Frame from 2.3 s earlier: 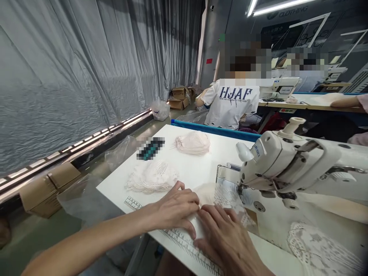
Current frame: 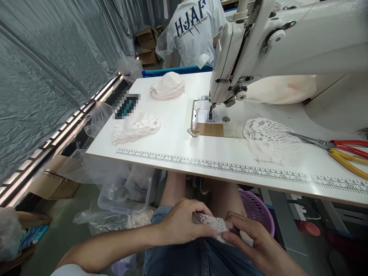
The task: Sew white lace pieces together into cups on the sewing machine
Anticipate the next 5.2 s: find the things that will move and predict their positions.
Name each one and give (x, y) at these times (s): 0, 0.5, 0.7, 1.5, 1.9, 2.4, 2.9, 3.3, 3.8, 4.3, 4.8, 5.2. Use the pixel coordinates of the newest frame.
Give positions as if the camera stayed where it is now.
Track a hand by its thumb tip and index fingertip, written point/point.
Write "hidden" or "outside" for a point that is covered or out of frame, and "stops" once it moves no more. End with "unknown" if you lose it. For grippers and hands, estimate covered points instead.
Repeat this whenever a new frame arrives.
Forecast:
white lace cup piece: (212, 225) (212, 220) (209, 214) (194, 188) (191, 137) (192, 131) (202, 118) (194, 109) (195, 110) (194, 108) (192, 111) (192, 112)
white lace cup piece: (270, 140) (270, 140) (270, 140) (270, 140) (270, 140) (270, 140) (270, 140) (270, 140) (270, 140) (270, 140) (262, 150) (243, 140)
left hand: (221, 237)/(214, 222) (216, 216)/(212, 216) (211, 205)/(206, 205) (202, 163)/(197, 166) (210, 126)/(209, 126) (201, 113)/(201, 116) unknown
right hand: (221, 231)/(228, 242) (218, 225)/(229, 237) (216, 222)/(228, 232) (201, 186)/(211, 198) (225, 128)/(216, 133) (220, 130)/(206, 129) (218, 132)/(211, 124) (220, 128)/(213, 125) (220, 130)/(213, 125) (222, 125)/(215, 125) (256, 108)/(249, 115) (237, 128)/(236, 131)

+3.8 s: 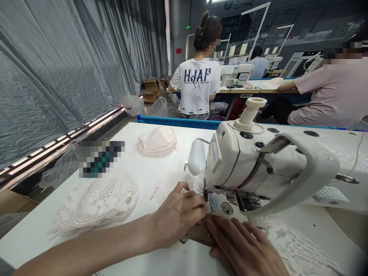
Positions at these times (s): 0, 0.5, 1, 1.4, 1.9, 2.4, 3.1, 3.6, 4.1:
white lace cup piece: (183, 188) (182, 185) (179, 190) (178, 190) (175, 190) (177, 184) stops
white lace cup piece: (299, 247) (299, 247) (278, 260) (245, 226) (258, 226) (242, 213) (236, 213) stops
left hand: (199, 214)/(205, 217) (202, 214)/(203, 221) (203, 215)/(206, 224) (201, 213)/(201, 223) (200, 213)/(200, 221) (198, 211)/(198, 220) (199, 211)/(196, 222) (200, 212)/(199, 222) (201, 213)/(200, 222)
right hand: (217, 242)/(206, 220) (221, 241)/(210, 224) (274, 235)/(261, 234) (246, 258)/(244, 259) (238, 232)/(234, 236) (230, 217)/(216, 207) (227, 215)/(214, 207) (223, 214)/(214, 206) (226, 220)/(211, 205)

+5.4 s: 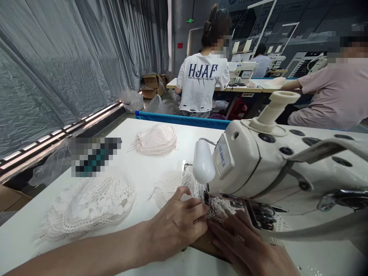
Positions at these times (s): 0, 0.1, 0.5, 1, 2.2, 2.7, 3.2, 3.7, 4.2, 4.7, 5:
white lace cup piece: (178, 186) (178, 185) (180, 184) (193, 186) (304, 239) stops
white lace cup piece: (233, 212) (233, 213) (231, 212) (283, 219) hidden hidden (248, 271) (225, 244) (234, 229) (222, 218) (223, 213)
left hand: (201, 216)/(199, 228) (200, 218)/(198, 228) (199, 218)/(196, 227) (198, 181)/(197, 180) unknown
right hand: (224, 233)/(209, 222) (224, 233)/(209, 222) (222, 238)/(208, 222) (256, 233)/(258, 225) unknown

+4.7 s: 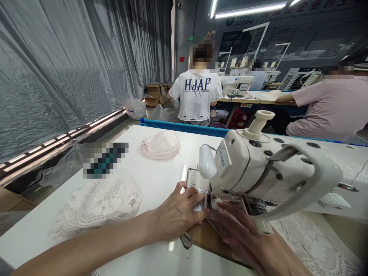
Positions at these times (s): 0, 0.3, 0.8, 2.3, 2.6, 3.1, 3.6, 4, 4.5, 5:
white lace cup piece: (302, 242) (302, 242) (302, 242) (302, 242) (283, 245) outside outside hidden hidden hidden
white lace cup piece: (224, 219) (225, 214) (228, 212) hidden hidden hidden hidden hidden hidden hidden
right hand: (227, 230)/(215, 211) (227, 252)/(218, 226) (225, 239)/(219, 220) unknown

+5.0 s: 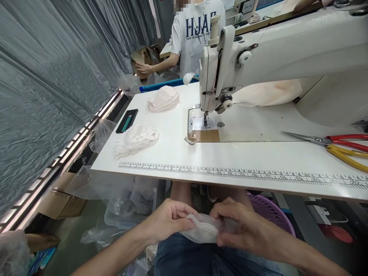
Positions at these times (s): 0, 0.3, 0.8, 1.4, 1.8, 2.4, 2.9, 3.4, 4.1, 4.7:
white lace cup piece: (204, 228) (206, 230) (207, 232) (209, 238) (209, 239) (207, 240) (212, 235) (210, 233) (209, 234) (210, 237)
white lace cup piece: (204, 228) (205, 230) (207, 233) (209, 238) (209, 239) (208, 241) (213, 237) (212, 234) (210, 237) (209, 241)
left hand: (203, 226)/(203, 221) (202, 232)/(202, 222) (209, 233)/(202, 230) (209, 239)/(207, 236) (209, 240)/(206, 238) (211, 247)/(209, 225) (207, 246)/(208, 228) (208, 245)/(208, 229) (213, 242)/(207, 240) (207, 242)/(205, 236)
right hand: (217, 240)/(211, 222) (213, 234)/(217, 236) (224, 240)/(215, 225) (221, 245)/(227, 252) (220, 249)/(225, 250) (213, 243)/(224, 248) (216, 239)/(227, 248) (214, 236)/(226, 246) (219, 251)/(221, 253) (225, 251)/(228, 254)

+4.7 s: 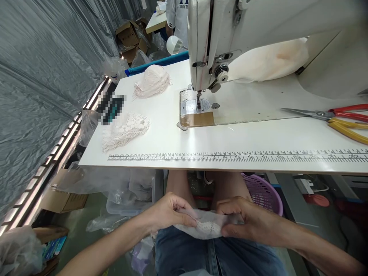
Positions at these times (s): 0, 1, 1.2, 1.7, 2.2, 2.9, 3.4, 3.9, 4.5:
white lace cup piece: (204, 225) (203, 223) (200, 225) (206, 227) (205, 227) (205, 226) (203, 228) (196, 222) (168, 161)
white lace cup piece: (204, 225) (204, 223) (200, 225) (205, 227) (204, 226) (205, 226) (203, 228) (196, 222) (204, 179)
left hand: (202, 227)/(200, 221) (189, 216)/(183, 217) (189, 217)/(183, 218) (205, 234)/(203, 227) (201, 236)/(201, 226) (200, 234)/(200, 224) (202, 233)/(201, 224) (203, 225)/(200, 212) (168, 123)/(171, 134)
right hand: (220, 234)/(223, 235) (234, 234)/(223, 227) (228, 233)/(224, 229) (212, 229)/(219, 235) (210, 230)/(220, 236) (210, 229)/(217, 234) (212, 235)/(218, 241) (207, 230)/(206, 212) (225, 179)/(234, 191)

